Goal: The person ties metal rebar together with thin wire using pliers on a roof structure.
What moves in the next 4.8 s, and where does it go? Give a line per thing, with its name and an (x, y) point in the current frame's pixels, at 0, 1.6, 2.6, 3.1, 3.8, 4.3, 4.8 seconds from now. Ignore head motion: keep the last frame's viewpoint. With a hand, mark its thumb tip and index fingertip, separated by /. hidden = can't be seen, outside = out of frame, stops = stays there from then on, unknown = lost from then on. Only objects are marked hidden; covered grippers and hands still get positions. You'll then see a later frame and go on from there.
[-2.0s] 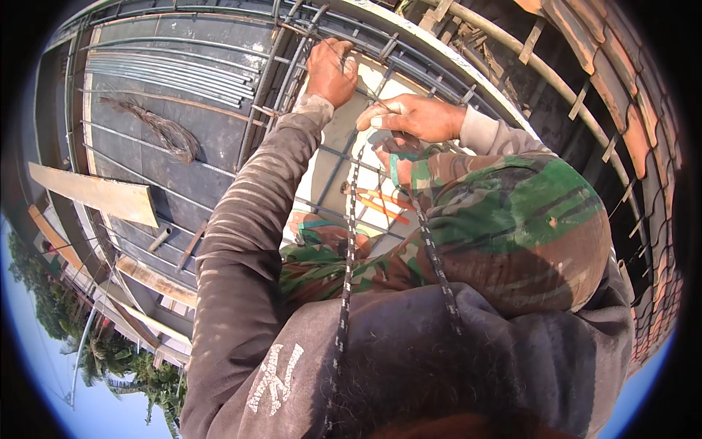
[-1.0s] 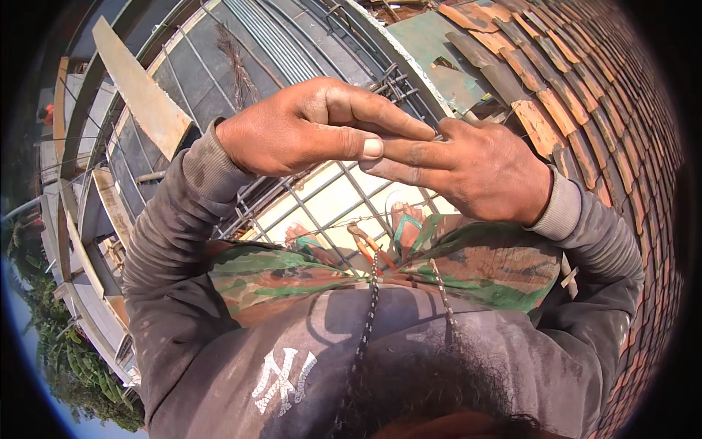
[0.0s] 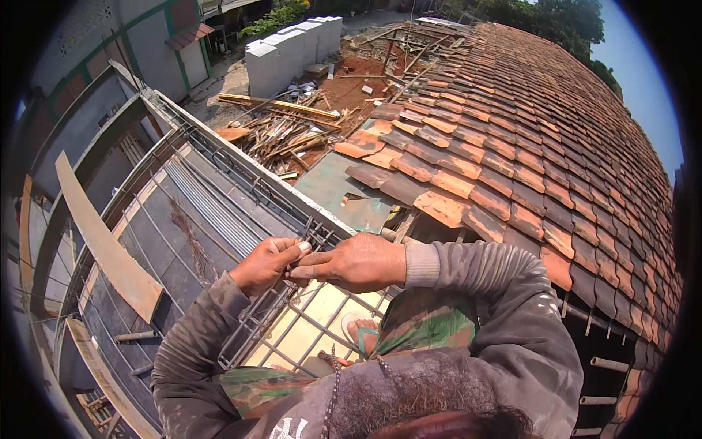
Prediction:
thin metal tie wire: (329, 307) (433, 195) (339, 313) (343, 306) (344, 313) (343, 317) (343, 307)
left hand: (303, 245)/(309, 260) (353, 345)/(372, 294) (296, 258)/(308, 224) (282, 246)/(304, 221) (285, 249)/(295, 252) (291, 253)/(289, 267) (295, 268)/(325, 235)
right hand: (334, 277)/(297, 272) (384, 312)/(344, 324) (311, 282)/(324, 269) (317, 286)/(332, 272) (316, 298)/(329, 284) (309, 305)/(324, 292) (311, 286)/(330, 273)

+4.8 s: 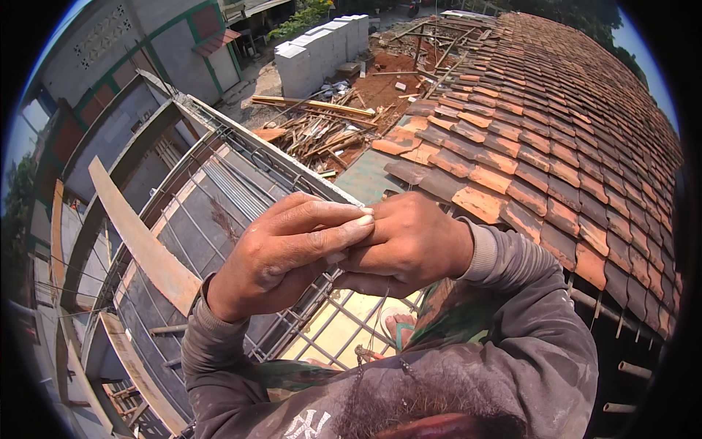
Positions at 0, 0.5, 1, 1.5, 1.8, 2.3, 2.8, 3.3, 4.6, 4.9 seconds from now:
thin metal tie wire: (384, 299) (386, 292) (388, 289) (365, 284) (378, 298) (393, 269) (412, 228) (440, 207) (368, 287) (364, 286)
left hand: (339, 261)/(369, 228) (338, 239)/(329, 218) (336, 231)/(334, 212) (275, 190)/(268, 188) (187, 169)/(200, 149) (279, 200)/(285, 189) (313, 304)/(331, 276) (348, 307)/(375, 258) (353, 252)/(363, 228) (343, 249)/(349, 230)
right hand: (353, 279)/(372, 266) (352, 271)/(367, 254) (355, 270)/(379, 253) (374, 239)/(398, 228) (408, 262)/(423, 253) (390, 301)/(386, 288) (368, 314)/(324, 294) (389, 300)/(384, 289) (367, 281)/(378, 267) (366, 282)/(371, 266)

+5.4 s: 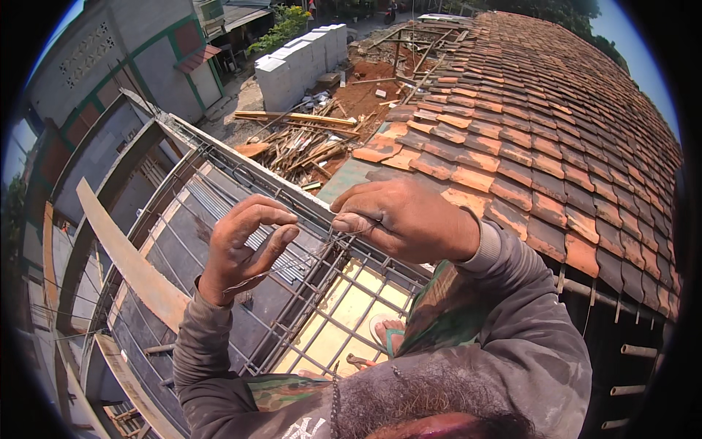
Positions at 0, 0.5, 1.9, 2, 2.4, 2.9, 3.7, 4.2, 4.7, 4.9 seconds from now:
thin metal tie wire: (307, 255) (286, 190) (215, 184) (219, 192) (218, 179) (210, 185) (211, 201) (214, 189) (224, 174) (218, 244)
left hand: (296, 239)/(293, 214) (213, 195)/(232, 169) (95, 190)/(99, 185) (93, 182)/(97, 177) (92, 185)/(97, 184) (86, 199)/(89, 201) (86, 222)/(87, 221) (77, 203)/(80, 195) (92, 208)/(94, 209) (86, 208)/(88, 210)
right hand: (344, 230)/(345, 222) (326, 200)/(332, 200) (317, 174)/(307, 186) (314, 205)/(314, 210) (319, 168)/(313, 185) (307, 167)/(303, 194) (317, 176)/(318, 200) (334, 181)/(334, 181) (341, 152)/(334, 166) (329, 280)/(339, 281)

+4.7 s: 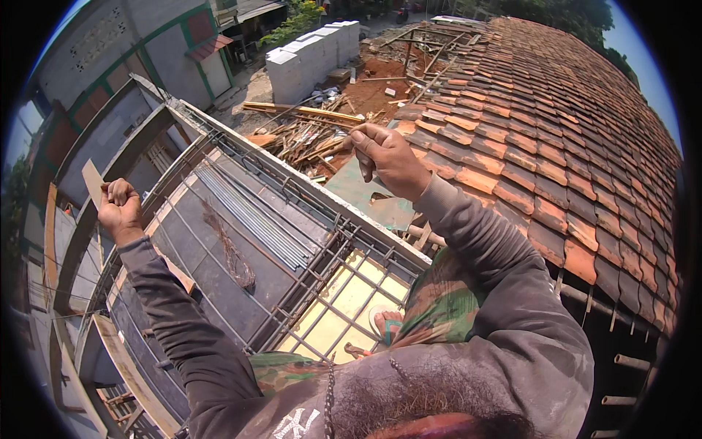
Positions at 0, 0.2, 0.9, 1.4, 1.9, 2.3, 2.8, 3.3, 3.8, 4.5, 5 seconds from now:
thin metal tie wire: (241, 154) (229, 221) (217, 204) (297, 174) (312, 170) (298, 167) (266, 141) (275, 143) (259, 176) (259, 170) hidden
left hand: (103, 182)/(105, 183) (97, 182)/(99, 183) (106, 178)/(114, 170) (291, 158)/(291, 155) (303, 181)/(304, 168) (292, 160)/(293, 153) (196, 101)/(216, 87) (184, 106)/(198, 98) (163, 110)/(178, 136) (143, 132)/(155, 146) (158, 128)/(165, 141)
right hand: (357, 139)/(349, 153) (337, 261)/(346, 263) (339, 206)/(331, 176) (321, 223)/(302, 183) (333, 215)/(321, 189) (317, 223)/(310, 182) (307, 165)/(296, 167) (312, 172)/(306, 164) (292, 188)/(295, 191) (319, 171)/(317, 177) (346, 178)/(341, 193)

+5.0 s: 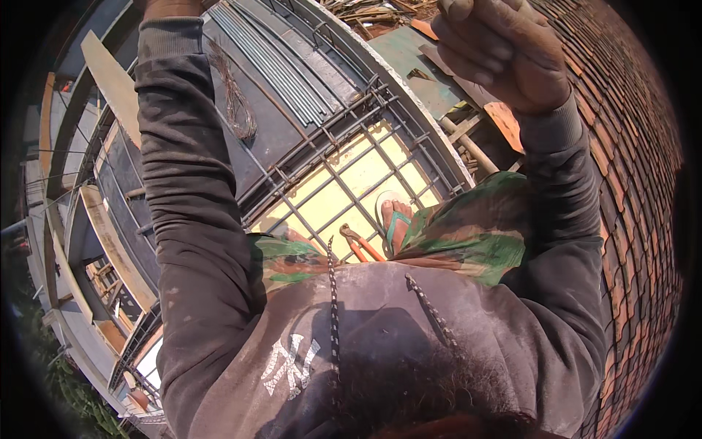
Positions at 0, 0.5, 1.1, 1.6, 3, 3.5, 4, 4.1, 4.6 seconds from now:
thin metal tie wire: hidden hidden (414, 147) (409, 179) (399, 173) (371, 154) (379, 149) stops
left hand: outside outside (387, 121)/(394, 125) (388, 153)/(389, 154) (364, 160)/(358, 152) (359, 166)/(354, 162) (363, 164)/(358, 159) stops
right hand: (443, 22)/(421, 41) (499, 80)/(488, 94) (445, 163)/(434, 161) (437, 195)/(430, 193) (428, 184)/(427, 193) (382, 137)/(390, 138) (390, 133)/(393, 134) (391, 132)/(394, 134) (398, 145)/(394, 141)

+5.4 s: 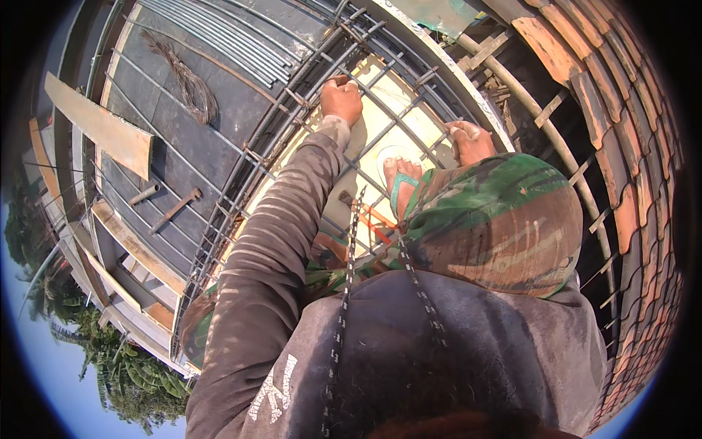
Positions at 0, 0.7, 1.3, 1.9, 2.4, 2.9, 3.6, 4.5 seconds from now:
thin metal tie wire: (422, 148) (415, 105) (415, 109) (416, 113) (409, 118) (406, 103) hidden hidden
left hand: (354, 82)/(348, 80) (389, 76)/(381, 61) (401, 46)/(391, 55) (401, 47)/(382, 64) (401, 45)/(377, 61) (407, 53)/(380, 58) (221, 222)/(226, 227) (95, 111)/(116, 124)
right hand: (452, 128)/(445, 129) (431, 121)/(426, 119) (429, 120)/(423, 120) (422, 120)/(416, 120) (418, 126)/(412, 126) (423, 114)/(420, 111) (502, 267)/(499, 262) (482, 313)/(475, 309)

